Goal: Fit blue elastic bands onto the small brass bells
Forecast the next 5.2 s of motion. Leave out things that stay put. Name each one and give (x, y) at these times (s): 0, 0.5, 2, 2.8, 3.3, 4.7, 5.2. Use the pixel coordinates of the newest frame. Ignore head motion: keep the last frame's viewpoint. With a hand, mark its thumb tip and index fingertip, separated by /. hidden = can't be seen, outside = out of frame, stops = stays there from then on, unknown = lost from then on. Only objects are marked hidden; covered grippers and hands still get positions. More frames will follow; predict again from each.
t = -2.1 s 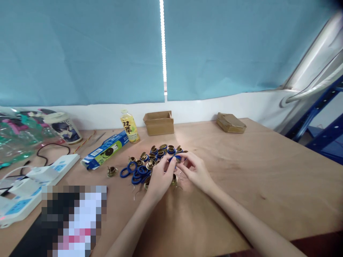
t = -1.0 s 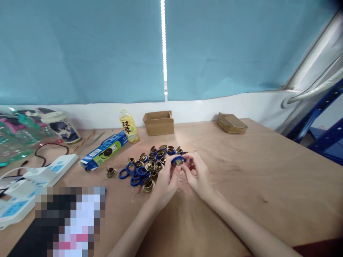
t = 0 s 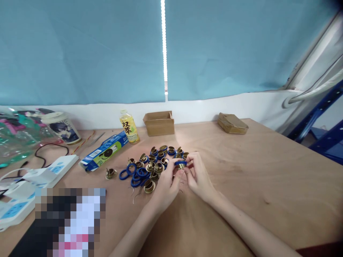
small brass bell: (181, 166) (181, 163) (178, 161) (180, 160) (183, 164) (182, 159) (186, 156)
left hand: (182, 169)/(184, 162) (179, 168)/(180, 158) (177, 165)/(174, 163) (179, 167)/(176, 166) (183, 166)/(176, 167) (177, 164)/(179, 163) (156, 159)/(155, 153)
right hand: (187, 166)/(185, 164) (185, 165)/(183, 159) (184, 163)/(182, 158) (186, 165)/(185, 163) (186, 159)/(188, 162) (186, 157)/(185, 156) (188, 155)/(188, 155)

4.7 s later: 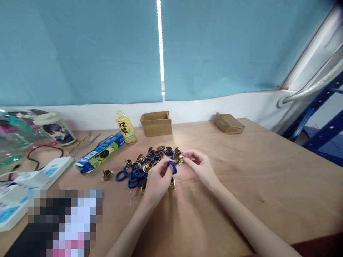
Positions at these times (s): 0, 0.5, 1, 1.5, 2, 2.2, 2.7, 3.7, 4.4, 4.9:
small brass bell: (180, 160) (183, 157) (178, 160) (174, 163) (175, 166) (176, 167) (176, 168) (176, 166) (171, 168) (165, 168)
left hand: (174, 164)/(176, 163) (153, 160)/(152, 153) (175, 168)/(179, 161) (173, 159)/(175, 160) (175, 159)/(178, 165) (177, 160)/(180, 167) (176, 162)/(178, 171) (175, 162)/(182, 164) (173, 158)/(174, 170) (170, 166)/(168, 160)
right hand: (183, 158)/(182, 157) (186, 156)/(185, 155) (184, 161)/(181, 161) (178, 173)/(172, 169) (174, 173)/(176, 172) (173, 173)/(177, 174) (173, 174)/(181, 176) (178, 171)/(181, 179) (183, 165)/(184, 171) (181, 171)/(182, 174)

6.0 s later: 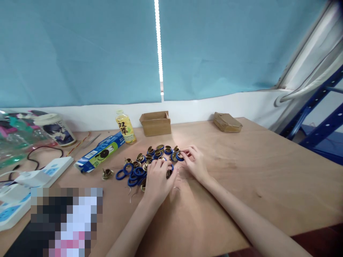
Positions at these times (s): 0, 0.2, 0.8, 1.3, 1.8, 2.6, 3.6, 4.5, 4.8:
blue elastic band: (180, 158) (175, 162) (173, 156) (174, 155) (174, 156) (174, 158) (173, 158) (176, 162) (175, 162)
small brass bell: (181, 155) (175, 159) (174, 159) (174, 158) (176, 158) (176, 161) (175, 161) (176, 166) (176, 165)
left hand: (176, 168)/(174, 166) (171, 162)/(175, 167) (176, 159)/(172, 156) (176, 161)/(174, 156) (176, 164)/(176, 156) (177, 167)/(176, 154) (178, 166)/(179, 154) (178, 172)/(180, 157) (177, 170)/(179, 156)
right hand: (183, 152)/(181, 155) (179, 161)/(175, 160) (180, 163)/(178, 153) (180, 162)/(179, 155) (182, 161)/(179, 152) (182, 161)/(178, 154) (182, 162)/(178, 156) (183, 164)/(180, 162) (182, 164)/(179, 164)

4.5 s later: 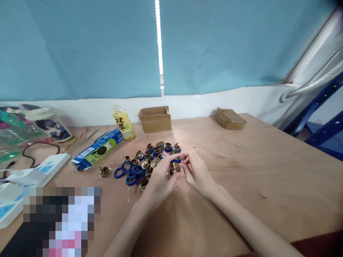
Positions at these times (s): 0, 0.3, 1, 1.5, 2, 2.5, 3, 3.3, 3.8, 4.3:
blue elastic band: (176, 161) (175, 161) (172, 162) (176, 162) (173, 163) (146, 156) hidden hidden hidden hidden
small brass bell: (177, 166) (176, 165) (174, 158) (176, 158) (178, 162) (181, 153) (177, 161) (174, 163) (175, 166) (170, 162)
left hand: (179, 172)/(181, 156) (178, 169)/(180, 155) (177, 168)/(177, 156) (177, 166)/(175, 151) (173, 163)/(171, 162) (151, 154)/(150, 156) (174, 158)/(177, 161) (176, 159)/(177, 159) (178, 163)/(179, 159) (170, 157)/(172, 156)
right hand: (184, 163)/(181, 162) (183, 164)/(180, 163) (180, 169)/(179, 167) (185, 153)/(185, 151) (181, 158)/(184, 165) (185, 152)/(189, 156) (174, 170)/(185, 165) (172, 171)/(182, 172) (176, 167)/(183, 174) (182, 155)/(187, 170)

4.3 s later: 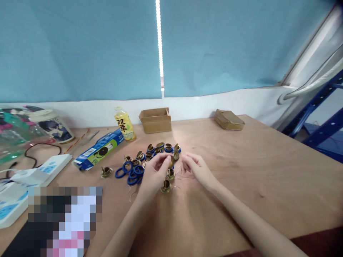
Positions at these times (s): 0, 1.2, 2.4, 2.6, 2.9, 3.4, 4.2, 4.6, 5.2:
blue elastic band: (176, 158) (175, 157) (168, 160) (170, 158) (169, 160) (171, 162) (171, 163) stops
small brass bell: (176, 155) (176, 155) (171, 163) (172, 161) (172, 164) (172, 167) (173, 169) (171, 165) (171, 162)
left hand: (171, 157)/(173, 156) (161, 156)/(161, 154) (171, 167)/(170, 158) (171, 167)/(171, 156) (173, 169)/(173, 154) (175, 171)/(176, 157) (175, 175)/(175, 158) (174, 173)/(175, 159) (172, 170)/(172, 155)
right hand: (183, 155)/(188, 169) (177, 155)/(176, 158) (177, 165)/(172, 155) (178, 163)/(173, 155) (177, 162)/(173, 155) (180, 166)/(175, 160) (179, 166)/(178, 165) (178, 167)/(176, 167) (176, 157)/(177, 161)

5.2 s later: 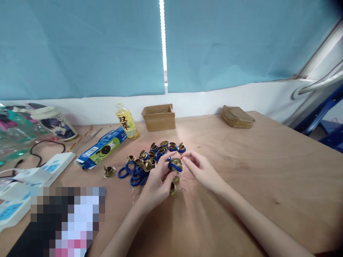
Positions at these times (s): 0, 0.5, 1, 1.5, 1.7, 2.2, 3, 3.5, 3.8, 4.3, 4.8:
blue elastic band: (175, 167) (158, 163) (152, 165) hidden hidden hidden hidden hidden hidden hidden hidden
small brass bell: (176, 163) (181, 159) (179, 161) (174, 167) (174, 166) (174, 168) (170, 165) (161, 163) (164, 163) hidden hidden
left hand: (177, 172)/(177, 156) (159, 160)/(157, 161) (159, 160)/(161, 158) (174, 166)/(180, 161) (175, 166)/(178, 162) (175, 164)/(176, 163) (170, 161)/(171, 159) (163, 164)/(163, 160) (166, 164)/(165, 159) (165, 164)/(168, 163) (166, 161)/(169, 160)
right hand: (181, 158)/(182, 163) (183, 155)/(188, 162) (177, 166)/(188, 164) (173, 177)/(180, 178) (176, 170)/(177, 173) (176, 175)/(184, 181) (185, 160)/(187, 176) (187, 162)/(185, 164) (186, 155)/(181, 146) (184, 149)/(180, 150) (184, 150)/(178, 150)

